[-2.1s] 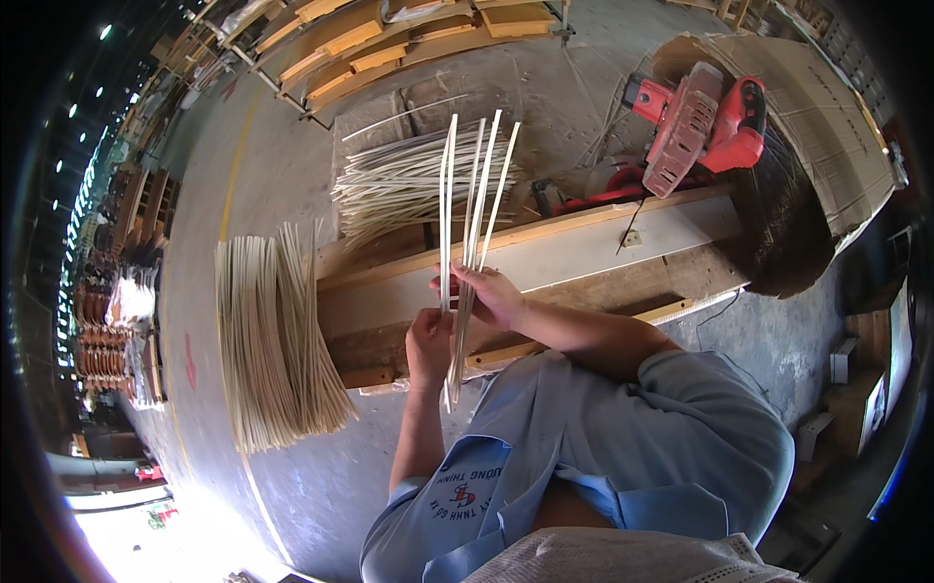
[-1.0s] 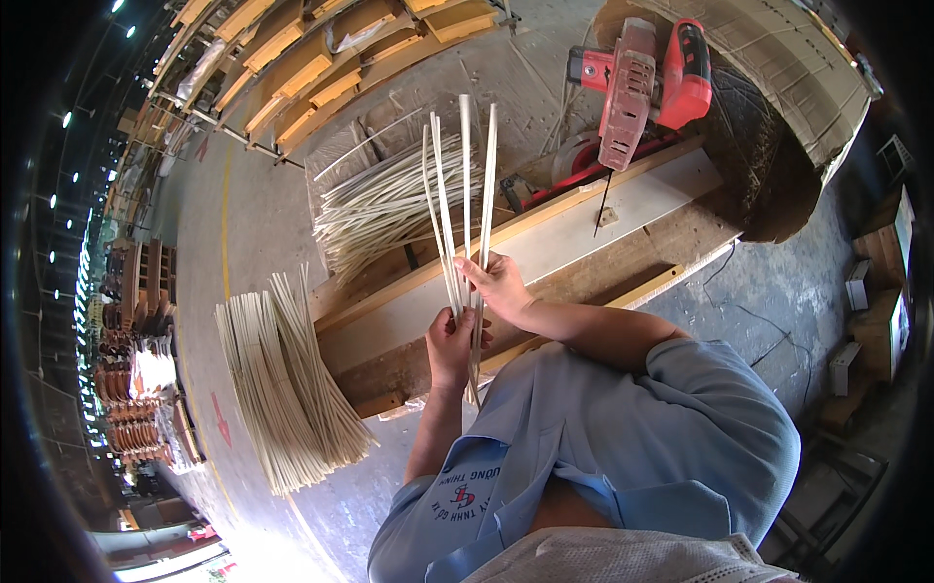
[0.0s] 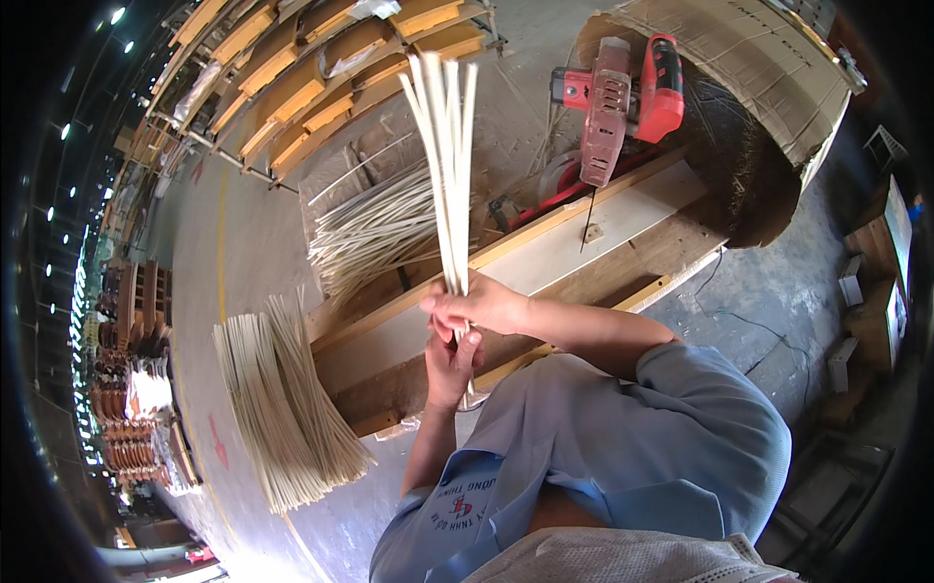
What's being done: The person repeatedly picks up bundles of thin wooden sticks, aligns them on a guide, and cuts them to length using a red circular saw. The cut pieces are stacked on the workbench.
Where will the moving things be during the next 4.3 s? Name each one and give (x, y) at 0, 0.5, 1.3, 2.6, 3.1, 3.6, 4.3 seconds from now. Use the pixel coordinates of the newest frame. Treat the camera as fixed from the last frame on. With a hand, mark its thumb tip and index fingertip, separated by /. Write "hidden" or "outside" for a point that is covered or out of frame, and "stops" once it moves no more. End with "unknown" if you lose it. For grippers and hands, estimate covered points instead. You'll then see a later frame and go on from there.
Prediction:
bundle of thin pale wooden sticks: (455, 248) (398, 307) (424, 263) (385, 250) (396, 266) (397, 258) (509, 305)
left hand: (471, 327)/(470, 332) (477, 319)/(481, 302) (487, 274)/(493, 273) (324, 208)/(355, 196) (317, 212)/(344, 197) (323, 225)/(350, 216) (513, 317)/(501, 297)
right hand: (426, 307)/(445, 318) (438, 341)/(442, 337) (466, 315)/(470, 312) (442, 286)/(440, 331) (442, 247)/(432, 327) (457, 301)/(470, 312) (563, 289)/(568, 276)

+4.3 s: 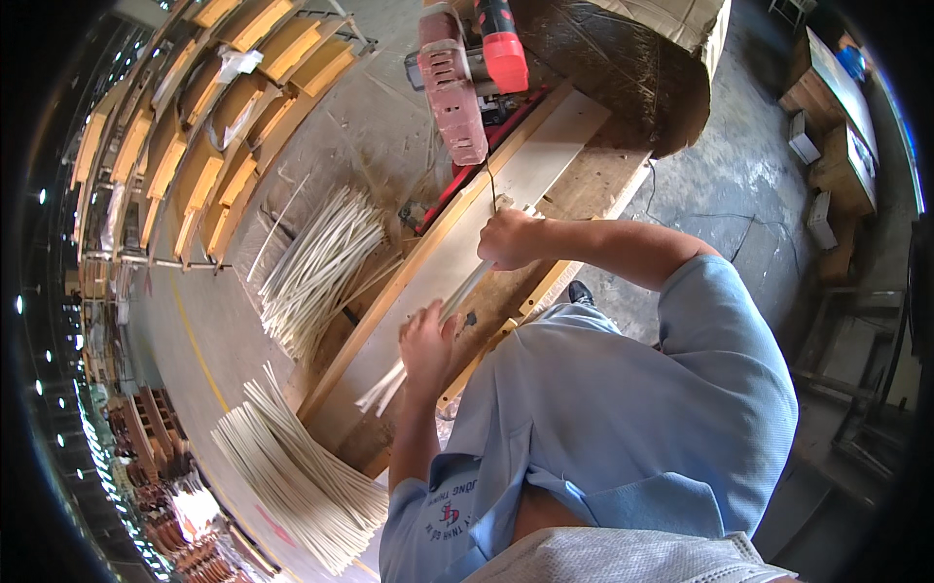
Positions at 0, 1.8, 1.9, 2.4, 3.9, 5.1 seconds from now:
bundle of thin pale wooden sticks: (452, 306) (490, 279) (491, 279) (483, 285) (477, 271) (477, 271)
long thin pale wooden stick: hidden (549, 243) (547, 246) (490, 283) (499, 271) (499, 271)
thin pale wooden stick: hidden hidden hidden hidden (440, 307) (416, 279)
left hand: (457, 317)/(439, 303) (495, 303)/(482, 285) (501, 303)/(491, 288) (461, 309)/(459, 306) (428, 324)/(429, 315) (400, 312)/(394, 308)
right hand: (497, 270)/(498, 255) (615, 124)/(609, 136) (616, 122)/(612, 135) (576, 202)/(577, 191) (508, 241)/(513, 226) (494, 177)/(495, 174)

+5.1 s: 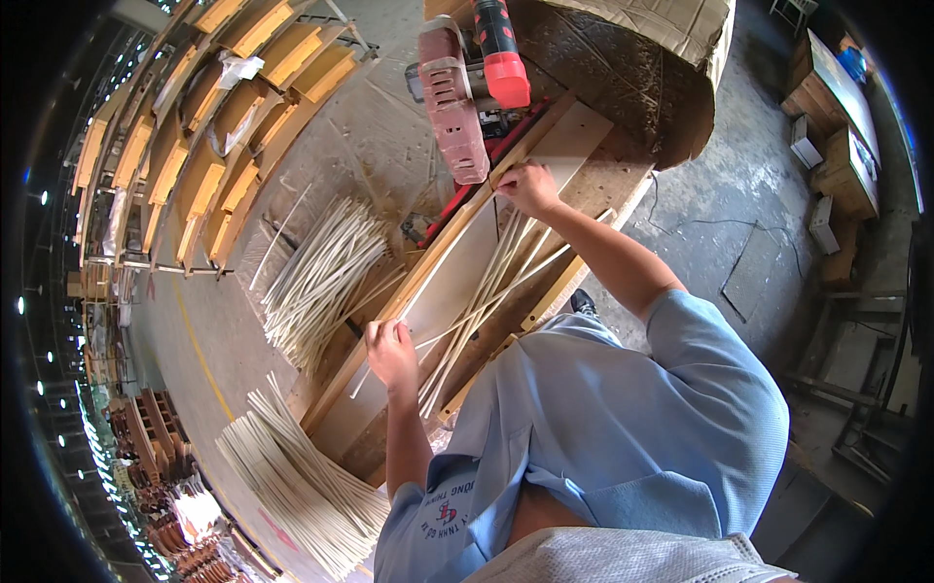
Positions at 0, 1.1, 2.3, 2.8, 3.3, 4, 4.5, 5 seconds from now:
bundle of thin pale wooden sticks: (474, 309) (474, 309) (474, 309) (474, 309) (474, 309) (474, 309) (474, 309) (402, 306)
left hand: (402, 325)/(397, 321) (476, 257)/(478, 235) (468, 245)/(476, 226) (470, 242)/(476, 226) (471, 241)/(476, 225) (473, 242)/(476, 225) (486, 251)/(479, 222) (485, 248)/(479, 222)
right hand: (496, 190)/(497, 186) (499, 194)/(497, 190) (499, 200)/(498, 191) (499, 198)/(500, 191) (502, 198)/(499, 191) (498, 197)/(498, 191) (530, 199)/(527, 193) (527, 213)/(526, 209)

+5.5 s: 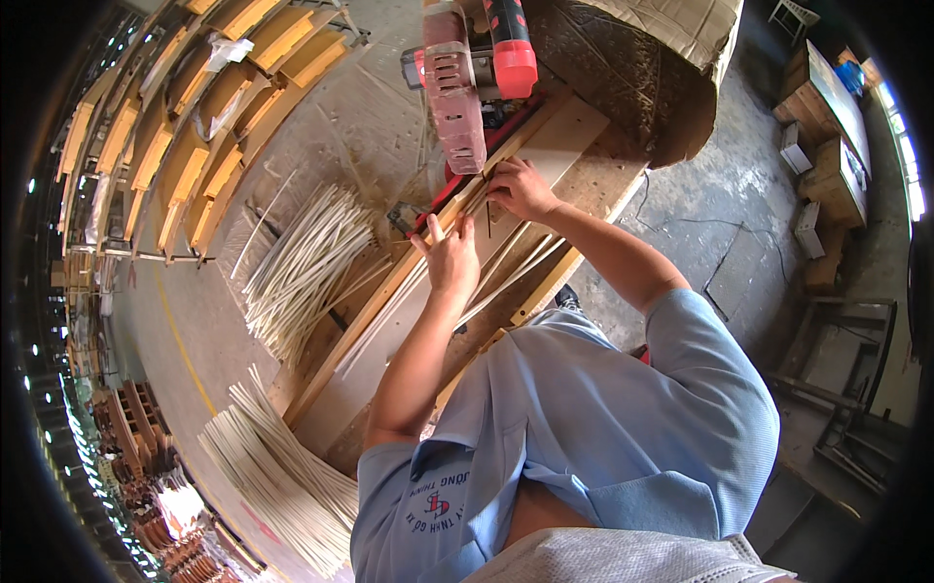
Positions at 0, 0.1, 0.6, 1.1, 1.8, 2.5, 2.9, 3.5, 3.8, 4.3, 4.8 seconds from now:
right hand: (490, 200)/(489, 193) (490, 198)/(488, 191) (494, 197)/(490, 190) (492, 197)/(487, 190) (493, 199)/(485, 190) (531, 227)/(523, 219) (532, 228)/(531, 221) (492, 205)/(494, 197) (492, 201)/(494, 191) stops

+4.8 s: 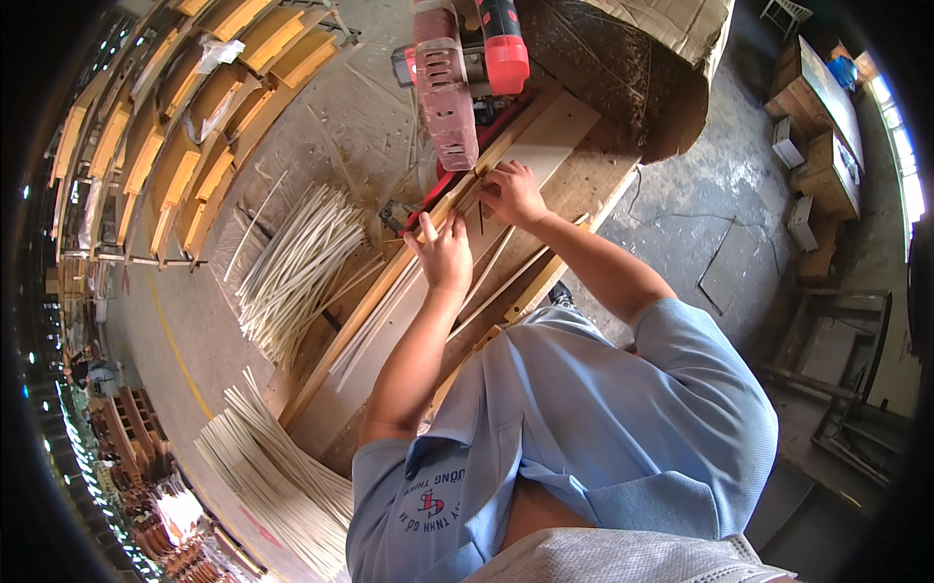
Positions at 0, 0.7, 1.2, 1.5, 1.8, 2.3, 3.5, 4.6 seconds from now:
right hand: (479, 195)/(486, 189) (525, 230)/(522, 224) (512, 217)/(512, 209) (486, 203)/(481, 194) (485, 203)/(481, 190) (487, 202)/(485, 192) (533, 202)/(534, 197) (488, 204)/(490, 201)

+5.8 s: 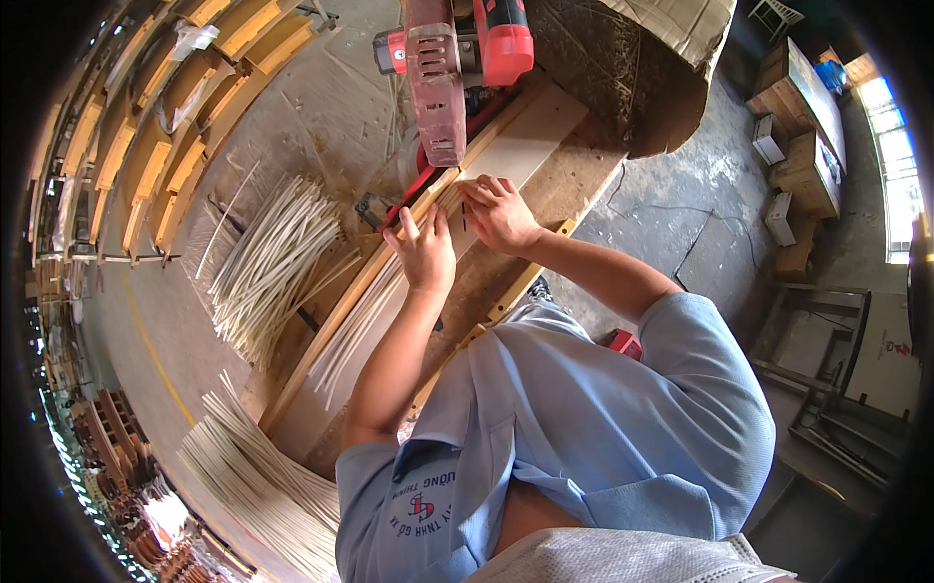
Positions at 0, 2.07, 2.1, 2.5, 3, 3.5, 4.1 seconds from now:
right hand: (468, 219)/(464, 196) (471, 198)/(465, 189) (470, 202)/(463, 191) (469, 219)/(461, 194) stops

